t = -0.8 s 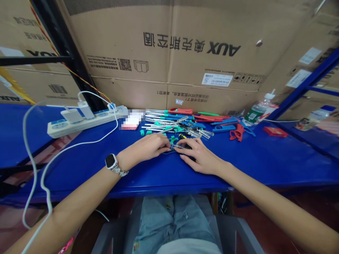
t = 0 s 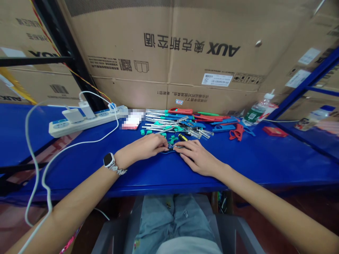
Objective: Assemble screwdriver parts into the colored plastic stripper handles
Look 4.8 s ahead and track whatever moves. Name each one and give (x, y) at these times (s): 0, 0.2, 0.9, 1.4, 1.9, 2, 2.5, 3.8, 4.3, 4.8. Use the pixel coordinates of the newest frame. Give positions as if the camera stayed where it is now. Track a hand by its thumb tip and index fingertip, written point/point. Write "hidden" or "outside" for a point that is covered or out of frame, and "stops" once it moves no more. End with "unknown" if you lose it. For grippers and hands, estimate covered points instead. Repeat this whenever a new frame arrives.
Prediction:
left hand: (167, 148)/(166, 150) (167, 148)/(166, 150) (167, 148)/(166, 151) (170, 152)/(164, 156) (168, 152)/(165, 155) (167, 153)/(165, 155) (167, 153)/(165, 154) (176, 150)/(175, 145) (174, 150)/(176, 143) (174, 150)/(178, 143)
right hand: (181, 156)/(172, 152) (181, 156)/(173, 152) (180, 157)/(172, 154) (180, 157)/(171, 150) (184, 148)/(175, 144) (181, 147)/(176, 144) (178, 148)/(178, 147) (181, 146)/(181, 146) (183, 148)/(177, 145) (184, 148)/(175, 145)

